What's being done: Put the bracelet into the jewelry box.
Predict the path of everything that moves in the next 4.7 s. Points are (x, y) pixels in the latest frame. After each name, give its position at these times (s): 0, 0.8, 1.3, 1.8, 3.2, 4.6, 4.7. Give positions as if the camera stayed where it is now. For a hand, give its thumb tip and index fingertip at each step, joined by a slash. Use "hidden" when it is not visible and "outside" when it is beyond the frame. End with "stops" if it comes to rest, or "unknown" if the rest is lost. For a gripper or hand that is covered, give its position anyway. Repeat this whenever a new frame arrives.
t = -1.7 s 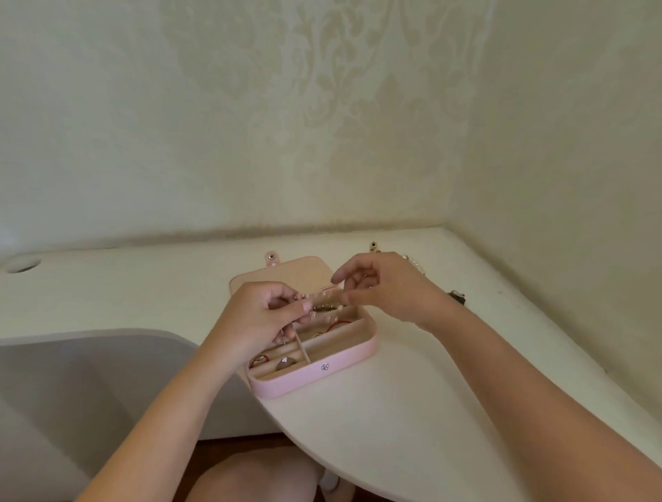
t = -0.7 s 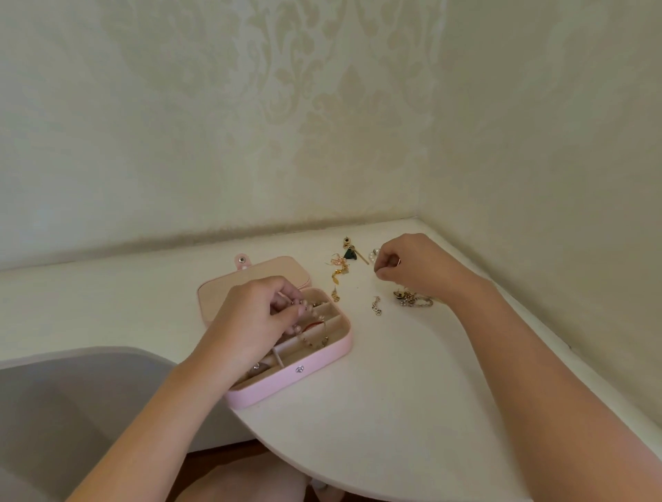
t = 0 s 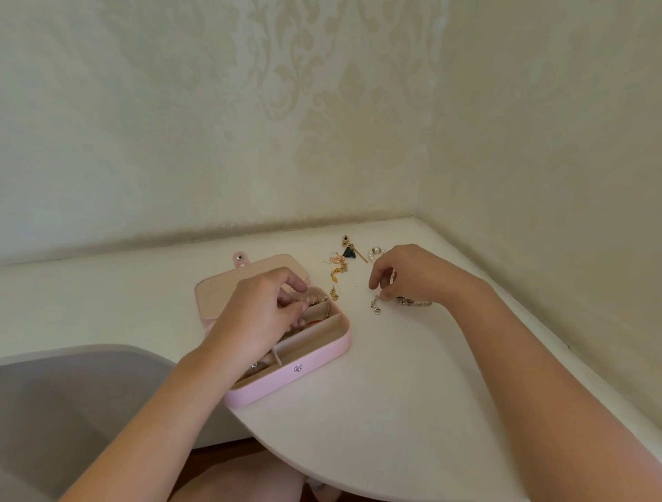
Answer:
metallic beaded bracelet: (412, 301) (410, 297) (404, 295) (324, 287) (293, 308) stops
pearl bracelet with red cord: (375, 254) (375, 254) (375, 254) (375, 254) (375, 254) (379, 210) (362, 208)
left hand: (304, 303)/(310, 296) (300, 316)/(321, 317) (304, 295)/(316, 288) (326, 292)/(341, 300) (307, 278)/(317, 279) (365, 195)/(370, 203) (357, 191)/(360, 197)
right hand: (379, 295)/(370, 288) (419, 299)/(418, 291) (393, 294)/(402, 297) (335, 264)/(334, 249) (423, 265)/(409, 258) (433, 230)/(418, 226) (407, 216)/(401, 212)

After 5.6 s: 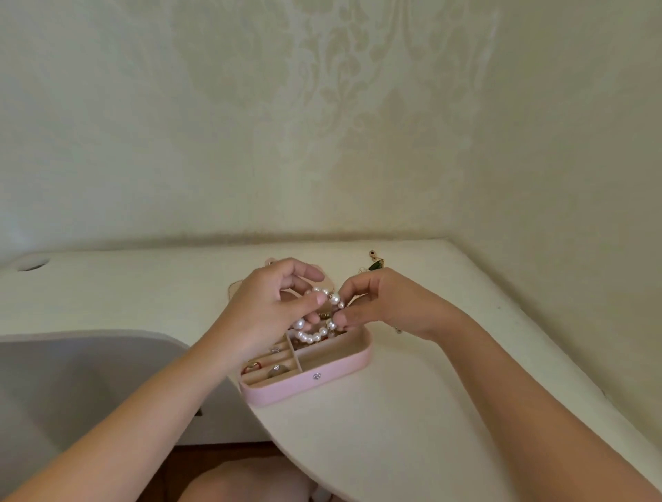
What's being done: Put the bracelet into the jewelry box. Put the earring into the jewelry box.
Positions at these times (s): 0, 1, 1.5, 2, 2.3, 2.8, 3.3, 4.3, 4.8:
pink jewelry box: (302, 342) (302, 342) (302, 342) (302, 342) (302, 342) (302, 342) (302, 342) (291, 317) (288, 326)
pearl bracelet with red cord: (319, 317) (348, 345) (350, 345) (350, 345) (322, 357) stops
left hand: (326, 294)/(324, 280) (326, 359)/(340, 362) (331, 366)/(348, 351) (326, 364)/(344, 356) (338, 369)/(339, 350) (276, 280)/(276, 274) (275, 262)/(267, 269) (278, 223)/(277, 225) (260, 276)/(264, 276)
right hand: (335, 322)/(335, 314) (348, 327)/(341, 324) (345, 330)/(341, 327) (346, 329)/(338, 328) (339, 345)/(342, 351) (346, 310)/(344, 314) (348, 322)/(344, 312) (337, 321)/(348, 316) (406, 265)/(408, 270)

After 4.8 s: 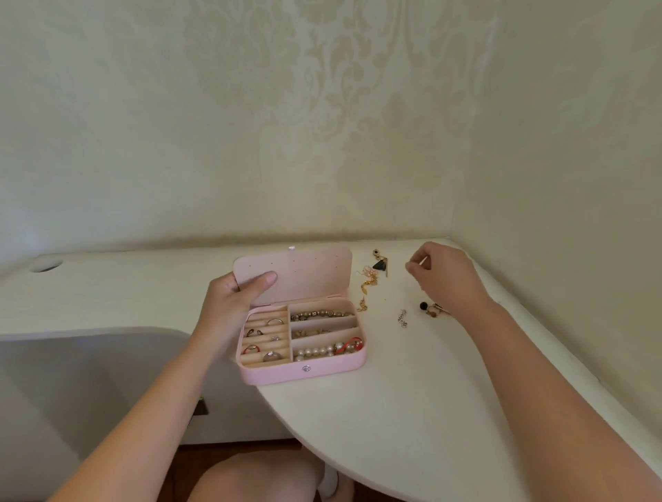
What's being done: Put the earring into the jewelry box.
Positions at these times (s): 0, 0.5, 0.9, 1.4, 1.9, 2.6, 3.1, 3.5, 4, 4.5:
pink jewelry box: (299, 321) (298, 314) (299, 314) (297, 313) (298, 313) (288, 308) stops
small sparkly drop earring: (402, 318) (402, 318) (402, 318) (385, 317) (377, 286) (269, 278) (258, 267) (264, 275) (251, 268) (257, 269)
left hand: (271, 274)/(275, 273) (250, 249)/(257, 281) (248, 255)/(256, 281) (249, 253)/(255, 283) (248, 258)/(258, 280) (250, 259)/(260, 254) (251, 258)/(258, 254) (257, 259)/(262, 258) (246, 256)/(256, 256) (255, 258)/(260, 259)
right hand: (410, 263)/(412, 268) (403, 308)/(400, 308) (397, 312)/(390, 310) (385, 310)/(380, 310) (380, 279)/(378, 281) (260, 263)/(262, 260) (250, 251)/(249, 251) (254, 253)/(252, 257) (245, 247)/(244, 254) (249, 242)/(254, 262)

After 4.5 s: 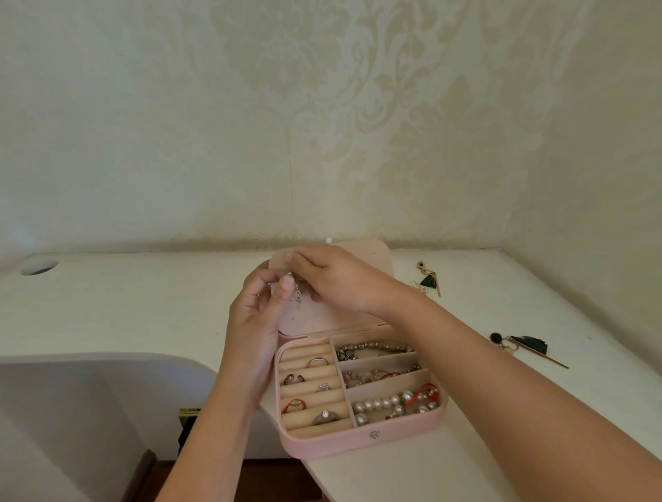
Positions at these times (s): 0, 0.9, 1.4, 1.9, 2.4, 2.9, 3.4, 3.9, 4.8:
small sparkly drop earring: (296, 289) (302, 289) (294, 288) (292, 285) (291, 285) (288, 274) hidden hidden hidden
left hand: (301, 278)/(301, 277) (300, 278)/(304, 277) (295, 274)/(298, 275) (283, 274)/(287, 277) (288, 273)/(288, 276) (288, 272)/(273, 258) (290, 285)/(272, 274) (286, 291)/(271, 277) (291, 284)/(281, 275)
right hand: (287, 255)/(297, 282) (297, 268)/(299, 274) (300, 252)/(300, 257) (328, 223)/(329, 229) (326, 226)/(328, 233) (315, 231)/(318, 238) (272, 271)/(283, 281) (281, 275)/(291, 281) (294, 273)/(297, 282)

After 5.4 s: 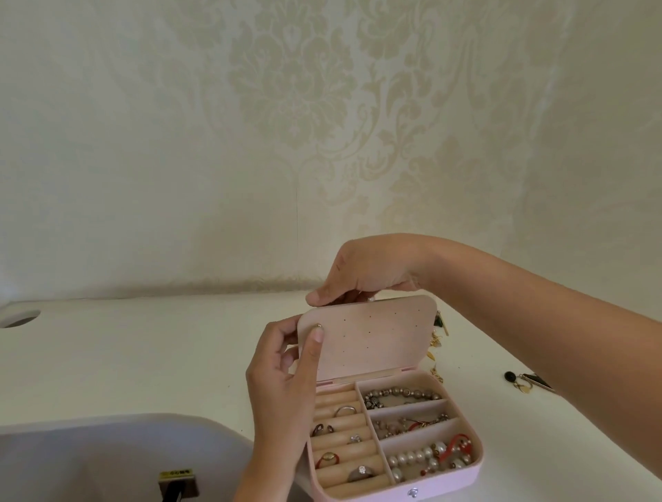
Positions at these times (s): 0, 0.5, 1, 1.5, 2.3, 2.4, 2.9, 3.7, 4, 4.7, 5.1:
pink jewelry box: (382, 396) (383, 396) (384, 396) (381, 397) (380, 397) (379, 398) (380, 397) (389, 394) (391, 395) (399, 395) (390, 394)
small sparkly drop earring: hidden hidden (318, 344) (321, 339) (331, 336) stops
small sparkly drop earring: (437, 375) (437, 375) (437, 375) (437, 375) (437, 374) (437, 376) (438, 301) (349, 327) (353, 327) (356, 315) (353, 318)
left hand: (319, 330)/(315, 323) (315, 327)/(314, 317) (316, 321)/(320, 310) (318, 313)/(321, 312) (311, 316)/(316, 309) (309, 316)/(316, 310) (312, 316)/(316, 308) (346, 311)/(332, 300) (357, 312)/(361, 300) (359, 304)/(365, 301) (352, 305)/(354, 301)
right hand: (305, 305)/(330, 314) (306, 310)/(314, 307) (308, 308)/(319, 308) (308, 301)/(310, 302) (431, 370)/(430, 358) (433, 373)/(430, 363) (440, 286)/(441, 287) (348, 307)/(346, 303) (348, 302)/(345, 299) (347, 290)/(347, 295) (349, 279)/(358, 286)

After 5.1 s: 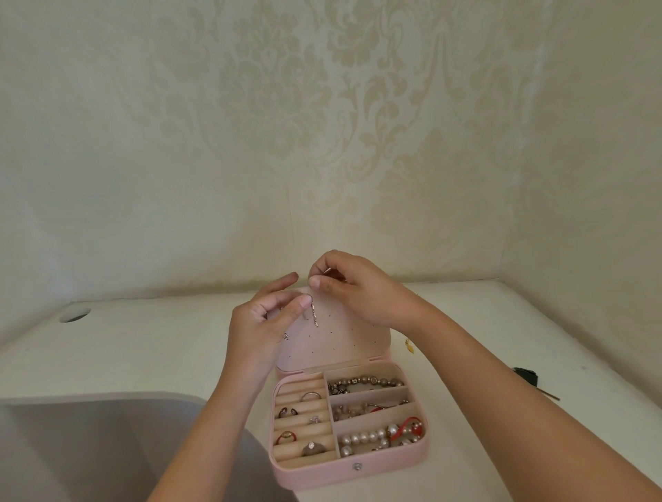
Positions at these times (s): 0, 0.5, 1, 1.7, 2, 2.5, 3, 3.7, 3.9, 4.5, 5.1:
pink jewelry box: (342, 380) (342, 381) (343, 381) (343, 383) (340, 392) (339, 394) (339, 393) (340, 393) (339, 394) (340, 394) (339, 385)
small sparkly drop earring: (314, 312) (311, 334) (308, 328) (308, 330) (304, 355) (300, 353) (298, 355) (301, 354) (301, 356) (301, 357) (300, 338)
left hand: (310, 300)/(314, 296) (311, 321)/(311, 321) (307, 311)/(308, 313) (312, 314)/(291, 295) (317, 344)/(301, 336) (323, 350)/(291, 331) (310, 347)/(288, 327) (310, 347)/(288, 330) (311, 346)/(287, 329) (310, 347)/(288, 332) (310, 325)/(307, 314)
right hand: (307, 276)/(311, 283) (318, 272)/(314, 277) (315, 273)/(315, 279) (323, 276)/(324, 283) (317, 308)/(318, 311) (301, 324)/(301, 330) (300, 322)/(302, 329) (300, 323)/(304, 331) (301, 323)/(305, 331) (299, 329)/(309, 340) (307, 312)/(306, 313)

